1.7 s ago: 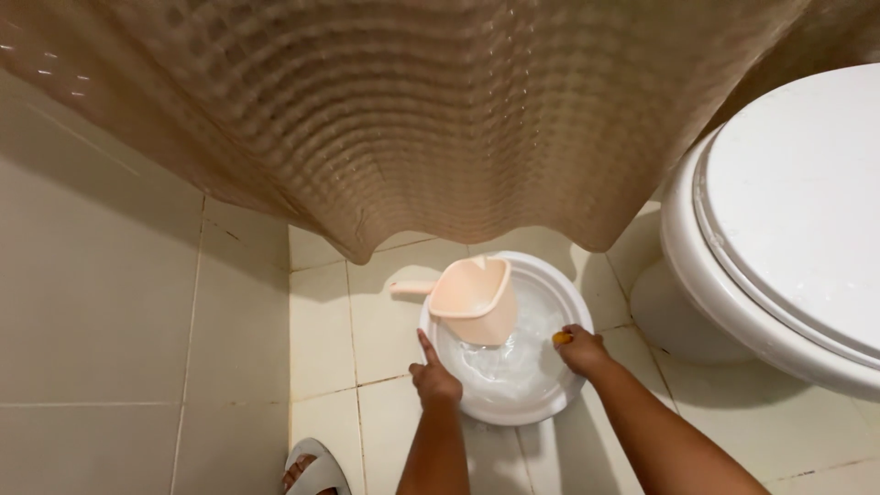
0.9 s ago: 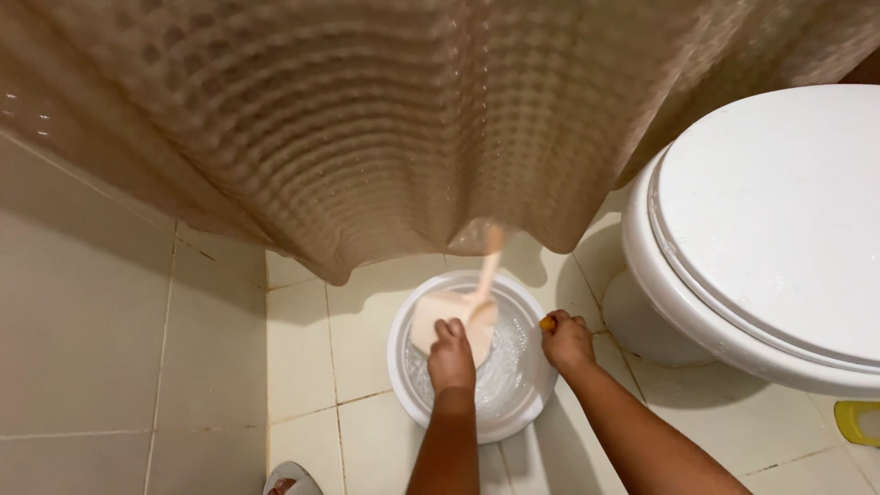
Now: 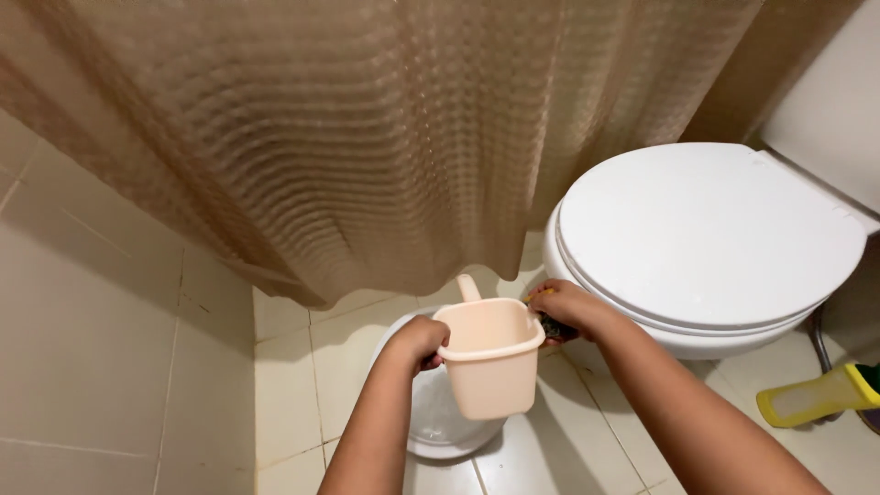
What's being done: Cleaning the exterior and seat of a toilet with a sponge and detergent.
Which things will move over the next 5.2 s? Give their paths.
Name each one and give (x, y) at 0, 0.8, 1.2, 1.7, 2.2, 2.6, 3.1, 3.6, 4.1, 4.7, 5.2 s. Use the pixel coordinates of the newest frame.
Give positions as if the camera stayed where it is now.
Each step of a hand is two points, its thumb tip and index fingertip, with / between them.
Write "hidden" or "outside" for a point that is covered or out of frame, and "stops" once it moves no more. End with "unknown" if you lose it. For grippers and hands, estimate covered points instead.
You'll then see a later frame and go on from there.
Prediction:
peach plastic water dipper: (490, 352) (629, 185) (770, 75) (795, 67) (712, 127) (634, 177) (482, 306) (479, 372) (491, 338) stops
yellow and green sponge: (553, 323) (675, 237) (720, 214) (753, 191) (775, 178) (701, 225) (718, 207) (707, 210) (699, 210) (781, 228) (796, 227)
left hand: (445, 337)/(449, 340) (609, 199)/(578, 179) (753, 135)/(766, 99) (738, 70)/(696, 71) (641, 123)/(642, 122) (568, 177)/(572, 180) (450, 313)/(441, 313) (465, 301)/(437, 291) (643, 199)/(620, 174) (655, 251)/(641, 223) (655, 247)/(641, 219)
right hand: (531, 306)/(531, 299) (680, 205)/(674, 197) (708, 170)/(699, 185) (770, 186)/(770, 176) (776, 197)/(766, 179) (672, 240)/(663, 216) (681, 224)/(678, 201) (668, 218)/(668, 199) (658, 221)/(663, 196) (725, 227)/(735, 207) (740, 231)/(747, 210)

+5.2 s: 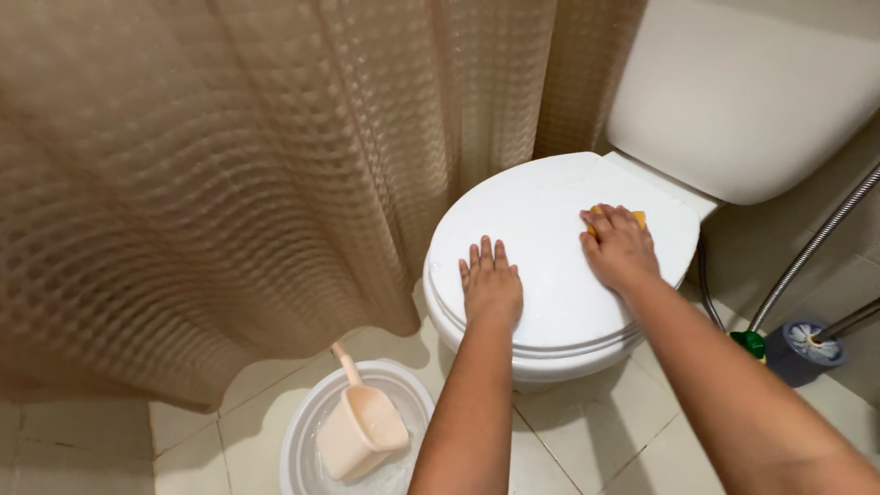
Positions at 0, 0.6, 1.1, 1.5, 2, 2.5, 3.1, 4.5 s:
yellow and green sponge: (617, 220) (651, 239) (615, 246) (621, 227) (627, 254) (616, 242) (633, 236) (522, 213)
left hand: (514, 266)/(497, 241) (516, 268)/(501, 243) (521, 270)/(510, 245) (519, 271)/(508, 245) (517, 290)/(506, 254) (511, 289)/(502, 255) (490, 282)/(471, 250) (481, 270)/(463, 241)
right hand: (577, 235)/(579, 213) (610, 244)/(617, 221) (577, 264)/(578, 236) (583, 237)/(588, 214) (592, 271)/(589, 244) (574, 255)/(583, 226) (582, 244)/(586, 218) (494, 234)/(488, 214)

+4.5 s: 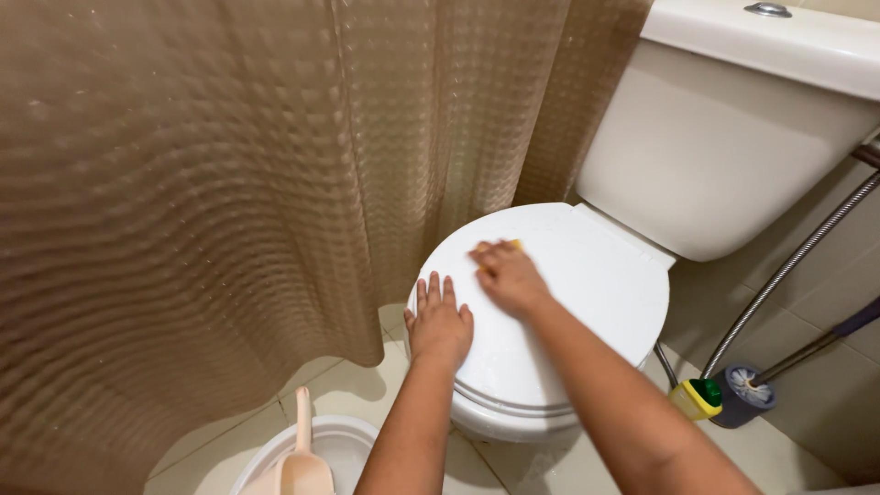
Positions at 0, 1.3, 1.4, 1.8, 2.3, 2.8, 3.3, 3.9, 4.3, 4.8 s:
yellow and green sponge: (505, 252) (589, 249) (523, 241) (509, 235) (626, 244) (491, 226) (577, 212) (604, 228) (564, 212) (618, 238)
left hand: (465, 307)/(446, 277) (465, 310)/(440, 278) (464, 310)/(439, 278) (461, 306)/(434, 276) (460, 304)/(437, 274) (467, 307)/(438, 276) (475, 311)/(455, 273) (479, 312)/(461, 273) stops
right hand: (478, 271)/(471, 252) (562, 248)/(563, 245) (496, 255)/(492, 238) (487, 252)/(482, 234) (583, 243)/(597, 225) (470, 243)/(466, 226) (541, 220)/(543, 206) (582, 226)/(588, 212) (535, 221)/(538, 209) (607, 238)/(613, 225)

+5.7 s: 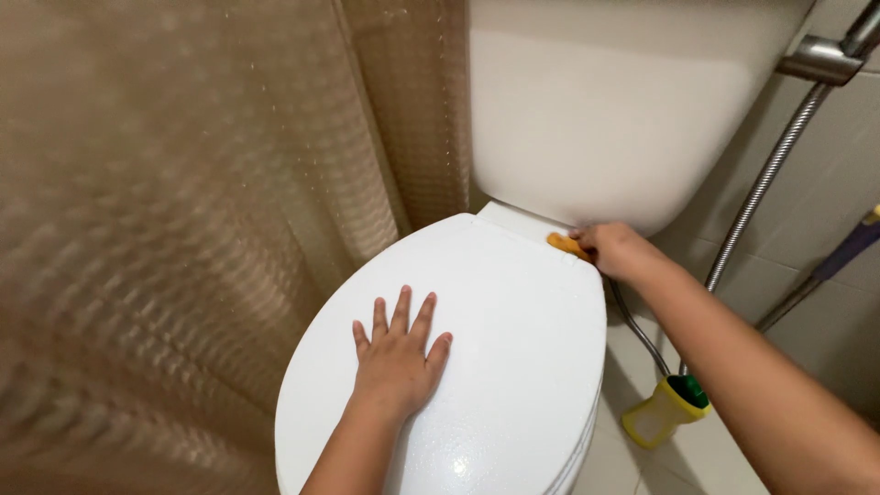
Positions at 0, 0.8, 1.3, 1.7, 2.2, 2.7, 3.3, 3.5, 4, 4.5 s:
yellow and green sponge: (568, 245) (563, 236) (532, 227) (557, 235) (521, 221) (520, 221) (552, 234) (538, 227) (520, 222) (516, 220)
right hand: (584, 256)/(571, 243) (594, 252)/(561, 222) (536, 236)/(522, 223) (567, 250)/(556, 242) (535, 236)/(520, 228) (533, 234)/(519, 225) (561, 245)/(564, 235) (550, 239)/(540, 229) (534, 231)/(522, 222) (526, 233)/(508, 225)

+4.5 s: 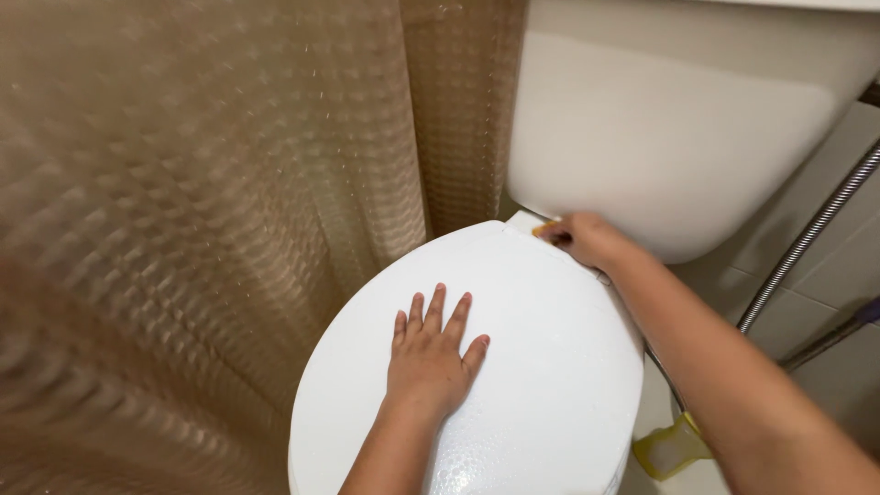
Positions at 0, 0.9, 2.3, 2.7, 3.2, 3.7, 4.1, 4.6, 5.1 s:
yellow and green sponge: (546, 230) (555, 228) (521, 210) (610, 256) (521, 205) (618, 263) (590, 313) (458, 474) (569, 364)
left hand: (486, 336)/(467, 296) (487, 333)/(468, 291) (489, 331)/(470, 288) (488, 332)/(468, 292) (485, 326)/(466, 287) (483, 330)/(466, 291) (483, 403)/(464, 353) outside/(414, 437) outside/(404, 440)
right hand: (555, 244)/(537, 234) (566, 245)/(549, 236) (537, 224)/(523, 217) (618, 274)/(614, 262) (521, 215)/(514, 214) (610, 265)/(626, 269) (590, 339)/(586, 314) outside/(449, 446) (545, 383)/(557, 359)

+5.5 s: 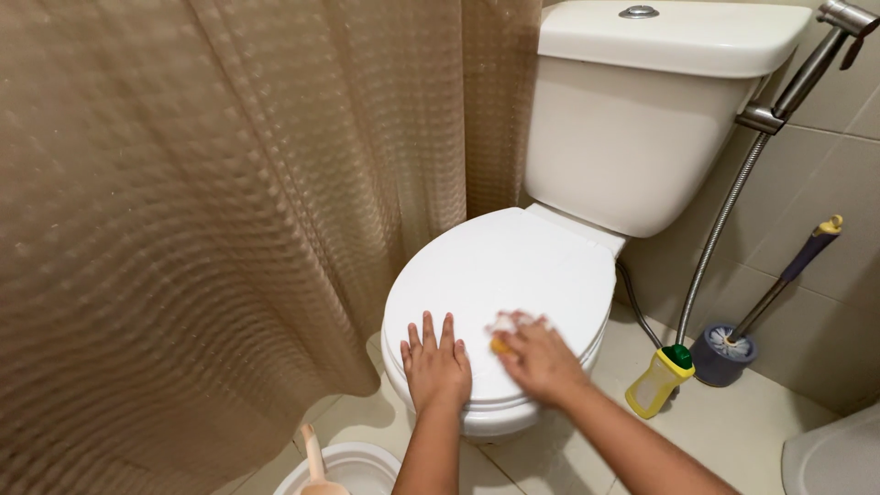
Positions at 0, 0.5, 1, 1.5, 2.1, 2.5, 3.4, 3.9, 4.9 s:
yellow and green sponge: (506, 337) (477, 338) (562, 281) (558, 301) (495, 370) (557, 341) (483, 385) (485, 407) (579, 315)
left hand: (459, 343)/(447, 315) (455, 342)/(443, 313) (462, 346)/(443, 316) (461, 379)/(448, 341) (439, 358)/(430, 329) (470, 370)/(463, 336) (457, 362)/(463, 335) (444, 355)/(445, 337) (465, 364)/(452, 331)
right hand: (493, 347)/(488, 326) (478, 347)/(478, 324) (549, 288)/(557, 277) (548, 314)/(549, 294) (493, 383)/(490, 364) (540, 350)/(553, 324) (470, 401)/(475, 367) (480, 424)/(467, 384) (576, 320)/(591, 293)

